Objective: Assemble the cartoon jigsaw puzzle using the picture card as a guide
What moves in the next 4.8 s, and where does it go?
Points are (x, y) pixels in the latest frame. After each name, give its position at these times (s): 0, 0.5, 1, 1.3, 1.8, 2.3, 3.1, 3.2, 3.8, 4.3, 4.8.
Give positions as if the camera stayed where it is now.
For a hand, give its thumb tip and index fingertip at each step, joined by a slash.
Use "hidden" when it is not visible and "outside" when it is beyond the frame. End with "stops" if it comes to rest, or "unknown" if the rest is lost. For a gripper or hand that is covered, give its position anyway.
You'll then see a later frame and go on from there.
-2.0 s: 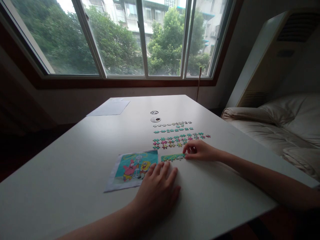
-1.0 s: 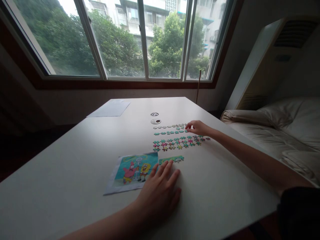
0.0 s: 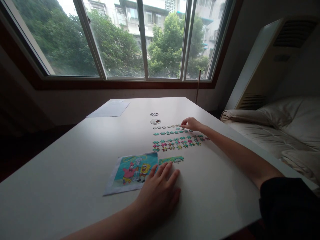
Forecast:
green jigsaw piece: (178, 129) (179, 129) (179, 131) (192, 158) stops
right hand: (182, 127)/(181, 127) (179, 130)/(178, 129) (180, 135)/(178, 133) (190, 155)/(192, 154) (195, 158)/(192, 155) (193, 160)/(191, 156) (193, 161)/(192, 156) (193, 161)/(192, 156) (190, 132)/(189, 132) (183, 130)/(184, 128) (183, 129)/(182, 127)

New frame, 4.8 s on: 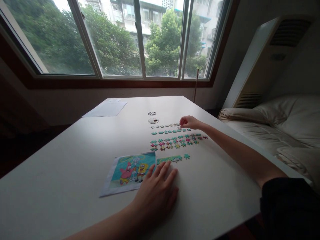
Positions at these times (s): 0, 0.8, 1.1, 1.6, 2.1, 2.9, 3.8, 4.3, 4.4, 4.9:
green jigsaw piece: (181, 127) (178, 128) (178, 127) (192, 164) (191, 165) (182, 159) stops
left hand: (173, 189)/(177, 171) (173, 189)/(178, 172) (173, 189)/(178, 172) (178, 188)/(178, 172) (183, 184)/(183, 169) (183, 185)/(183, 169) (187, 182)/(186, 166) (188, 179)/(187, 161) (188, 179)/(187, 161) (179, 182)/(179, 162)
right hand: (181, 128)/(180, 126) (178, 129)/(178, 128) (179, 128)/(179, 127) (195, 165)/(193, 165) (193, 171)/(192, 164) (184, 159)/(183, 156) (188, 157)/(186, 156) stops

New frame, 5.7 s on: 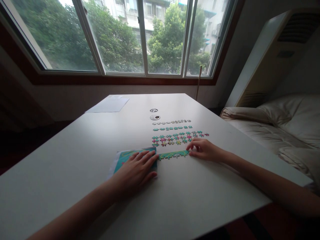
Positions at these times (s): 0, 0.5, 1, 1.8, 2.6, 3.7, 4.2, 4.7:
teal jigsaw piece: (171, 129) (171, 129) (171, 129) (171, 129) (172, 128) (192, 151) stops
left hand: (156, 171)/(159, 156) (159, 191)/(153, 168) (159, 193)/(161, 174) stops
right hand: (191, 155)/(188, 152) (191, 155)/(188, 152) (191, 154)/(188, 152) (185, 141)/(184, 140) (172, 130)/(171, 128) (192, 152)/(190, 150) (194, 154)/(190, 150) (195, 155)/(192, 151)

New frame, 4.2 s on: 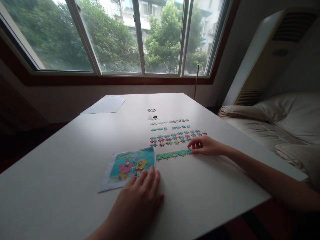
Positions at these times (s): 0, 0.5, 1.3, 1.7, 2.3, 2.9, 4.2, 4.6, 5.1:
teal jigsaw piece: (166, 129) (166, 129) (166, 129) (166, 129) (165, 128) (170, 127) (190, 145) (188, 149) (187, 150)
left hand: (157, 193)/(159, 174) (157, 193)/(159, 173) (157, 192)/(159, 172) (158, 189)/(163, 174) (159, 188)/(166, 176) (159, 188)/(166, 176) (191, 176)/(191, 162) (191, 176)/(191, 162) (189, 175)/(188, 163)
right hand: (192, 153)/(188, 149) (193, 154)/(190, 150) (196, 145)/(193, 144) (188, 133)/(187, 133) (167, 129)/(163, 128) (171, 130)/(169, 129) (190, 146)/(190, 144) (188, 148)/(189, 148) (188, 151)/(188, 149)

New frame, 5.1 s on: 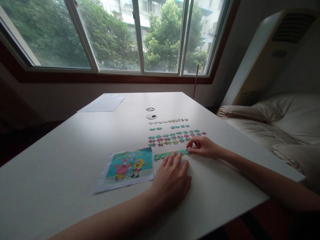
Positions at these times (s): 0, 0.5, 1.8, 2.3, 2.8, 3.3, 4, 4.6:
left hand: (189, 177)/(188, 164) (188, 177)/(186, 163) (188, 177)/(187, 163) (196, 173)/(191, 154) (193, 172)/(190, 156) stops

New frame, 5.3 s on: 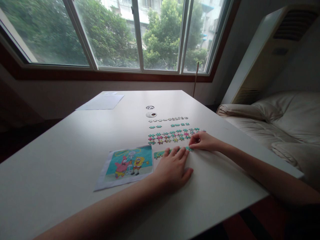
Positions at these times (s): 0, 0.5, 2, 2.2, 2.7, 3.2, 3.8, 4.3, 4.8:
joined strip of green puzzle pieces: (169, 153) (169, 153) (169, 153) (169, 153) (169, 153) (169, 153) (179, 156) stops
right hand: (190, 148)/(190, 147) (192, 149)/(190, 147) (190, 147)/(190, 147) (190, 147)/(190, 147) (189, 147)/(190, 147) (195, 149)/(191, 145) (197, 154)/(194, 150) (197, 153)/(194, 149) (199, 153)/(196, 150)

